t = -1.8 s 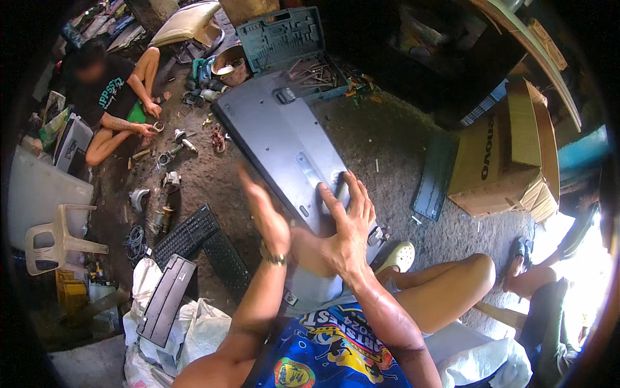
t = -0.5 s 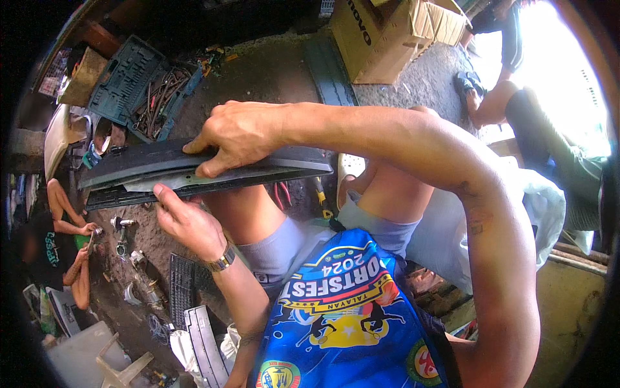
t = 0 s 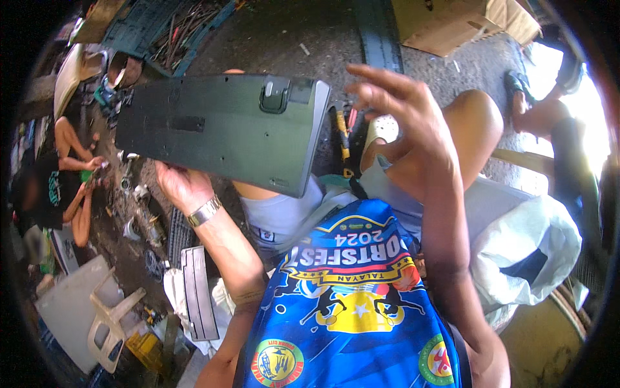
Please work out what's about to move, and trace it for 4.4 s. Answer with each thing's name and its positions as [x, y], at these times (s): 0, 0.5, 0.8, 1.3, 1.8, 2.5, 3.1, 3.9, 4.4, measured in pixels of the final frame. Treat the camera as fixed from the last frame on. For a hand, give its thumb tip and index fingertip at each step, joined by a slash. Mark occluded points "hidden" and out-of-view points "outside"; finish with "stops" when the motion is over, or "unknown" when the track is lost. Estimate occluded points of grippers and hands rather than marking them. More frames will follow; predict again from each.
dark keyboard bottom case: [218, 128] [202, 113] [213, 113] [200, 112] [232, 57] [254, 93] [249, 93] [281, 98] [270, 91]
black keyboard top with keys: hidden hidden hidden hidden hidden hidden hidden [278, 119] [262, 111]
white rubber keyboard membrane: hidden hidden hidden hidden hidden hidden hidden [282, 100] [272, 92]
left hand: [159, 147]/[166, 131] [140, 150]/[146, 130] [164, 147]/[167, 128] [150, 165]/[155, 145] [198, 78]/[198, 76] [252, 95]/[247, 102] [287, 100]/[284, 107] [300, 122]/[296, 122] [286, 125]/[283, 119]
right hand: [357, 93]/[350, 69] [305, 186]/[290, 130] [310, 192]/[288, 141] [317, 178]/[293, 132] [293, 127]/[299, 93] [290, 110]/[299, 116] [291, 124]/[298, 110] [329, 101]/[332, 104] [314, 82]/[319, 81]

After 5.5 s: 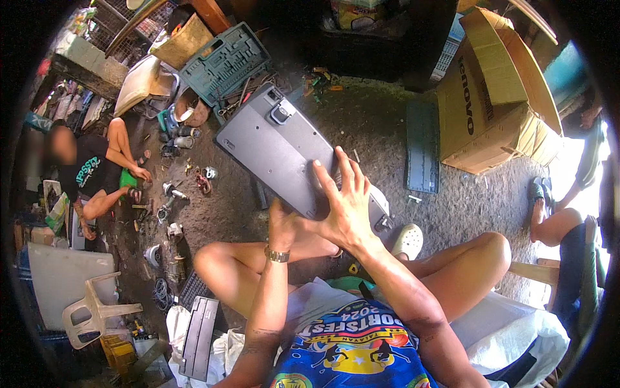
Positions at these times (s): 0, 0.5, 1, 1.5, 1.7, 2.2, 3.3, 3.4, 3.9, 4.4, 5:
dark keyboard bottom case: [295, 165] [299, 194] [310, 202] [303, 197] [303, 194] [314, 171] [388, 194] [388, 194] [388, 194] [379, 191] [368, 92]
black keyboard top with keys: hidden [233, 179] [254, 183] [252, 183] [260, 204] [290, 195] [303, 207] [318, 212] [430, 145] stops
white rubber keyboard membrane: [378, 199] [380, 218] [378, 217] [376, 216] [375, 216] [303, 166] [369, 166] [369, 166] [369, 166] [361, 166] [371, 71]
left hand: [299, 202]/[297, 188] [291, 207]/[287, 187] [301, 221]/[301, 215] [290, 218]/[290, 213] [287, 206]/[285, 197] [303, 196]/[298, 195] [257, 173]/[264, 167] [271, 165]/[277, 162] [335, 185]/[336, 185] [364, 209]/[350, 208] [328, 126]/[316, 134]
right hand: [306, 220]/[315, 163] [299, 178]/[321, 132] [309, 177]/[328, 169] [317, 194]/[337, 173] [288, 236]/[306, 175] [321, 186]/[322, 176] [341, 231]/[340, 219] [349, 246]/[340, 232] [454, 210]/[455, 212] [384, 230]/[386, 227] [432, 190]/[433, 187]

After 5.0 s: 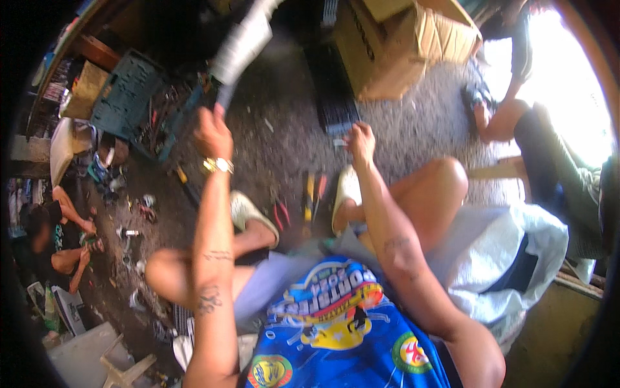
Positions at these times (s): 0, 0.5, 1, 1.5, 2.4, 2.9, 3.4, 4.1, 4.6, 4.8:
dark keyboard bottom case: [240, 60] [186, 51] [174, 70] [283, 197] [262, 198] [248, 201] [241, 213] [258, 207] [254, 217] [248, 230]
red-handled screwdriver: [321, 189] [317, 191] [350, 178] [548, 104] [351, 143] [319, 166] [216, 203] hidden hidden hidden
white rubber keyboard membrane: [244, 41] [164, 80] [169, 78] [286, 197] [273, 198] [259, 201] [250, 214] [264, 208] [254, 216] [247, 230]
left hand: [220, 108]/[213, 120] [176, 112]/[158, 106] [95, 157]/[121, 123] [223, 203]/[222, 173] [298, 155]/[302, 127] [288, 157]/[290, 135] [291, 155]/[292, 134] [315, 162]/[319, 138] [299, 176]/[308, 159] [297, 190]/[307, 166]
right hand: [353, 127]/[354, 124] [318, 184]/[325, 177] [317, 127]/[328, 113] unknown

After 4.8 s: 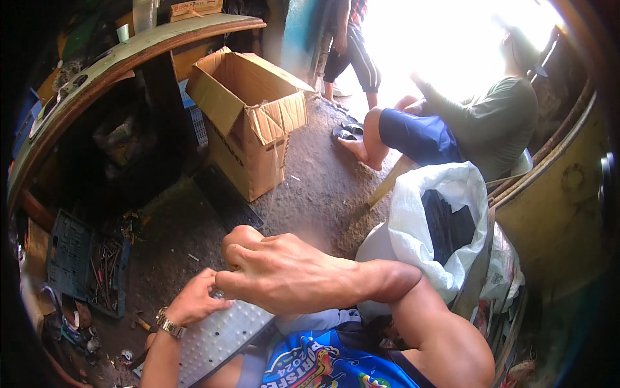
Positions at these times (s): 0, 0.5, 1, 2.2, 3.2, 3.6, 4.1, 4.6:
dark keyboard bottom case: [211, 341] [201, 320] [216, 313] stops
red-handled screwdriver: hidden hidden hidden [218, 254] [218, 252] [218, 249] [232, 226] [246, 230]
white rubber keyboard membrane: [211, 341] [201, 322] [218, 314] stops
left hand: [232, 300]/[231, 279] [211, 281]/[214, 249] [227, 264]/[227, 238] [233, 263]/[235, 249] [235, 267]/[228, 255] [227, 252]/[218, 247] [248, 249]/[245, 239] [250, 256]/[251, 246]
right hand: [245, 296]/[241, 279] [244, 279]/[235, 266] [220, 247]/[225, 230] [237, 268]/[221, 254] [223, 269]/[235, 249] [219, 249]/[210, 230] [231, 243]/[232, 234] [237, 246]/[235, 225]

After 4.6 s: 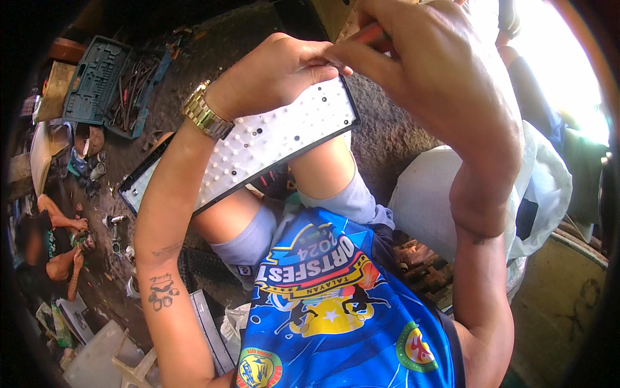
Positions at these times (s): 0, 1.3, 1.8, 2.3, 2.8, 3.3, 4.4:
red-handled screwdriver: [363, 39] [378, 32] [387, 36] [374, 43] outside outside [116, 189]
white rubber keyboard membrane: [250, 145] [250, 145] [250, 145] [250, 145] [250, 145] [237, 149] [205, 156]
left hand: [340, 80]/[345, 71] [355, 71]/[360, 58] [353, 78]/[355, 67] [362, 70]/[354, 59] [247, 1]/[243, 7] [249, 21]/[245, 27] [138, 203]/[146, 193]
right hand: [352, 43]/[364, 15] [394, 41]/[414, 33] [384, 46]/[405, 31] [381, 50]/[377, 22] [324, 81]/[325, 70] [330, 97]/[326, 86] [222, 198]/[207, 192]

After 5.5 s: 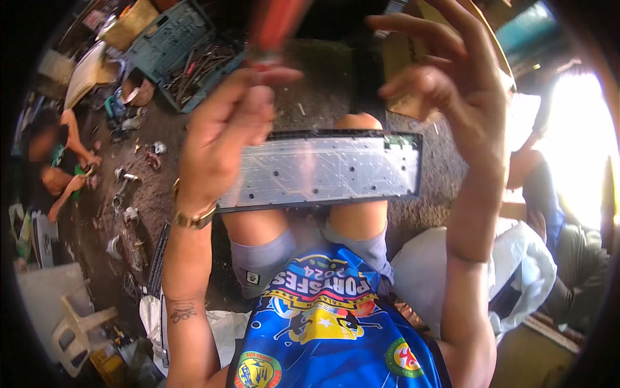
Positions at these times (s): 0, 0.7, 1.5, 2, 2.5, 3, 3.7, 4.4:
red-handled screwdriver: [271, 34] [442, 119] [432, 127] [432, 136] [452, 107] [193, 86] hidden hidden
left hand: [256, 100]/[280, 77] [413, 138]/[416, 135] [395, 139]/[401, 134] [400, 150]/[402, 135] [401, 124]/[400, 113] [228, 125]/[227, 115] [202, 147]/[201, 142] [198, 151]/[198, 152]
right hand: [436, 59]/outside [429, 123]/[460, 91] [432, 136]/[459, 115] [449, 150]/[454, 120] [449, 121]/[474, 69] [219, 112]/[188, 72] [178, 160]/[140, 139] [179, 188]/[141, 159]

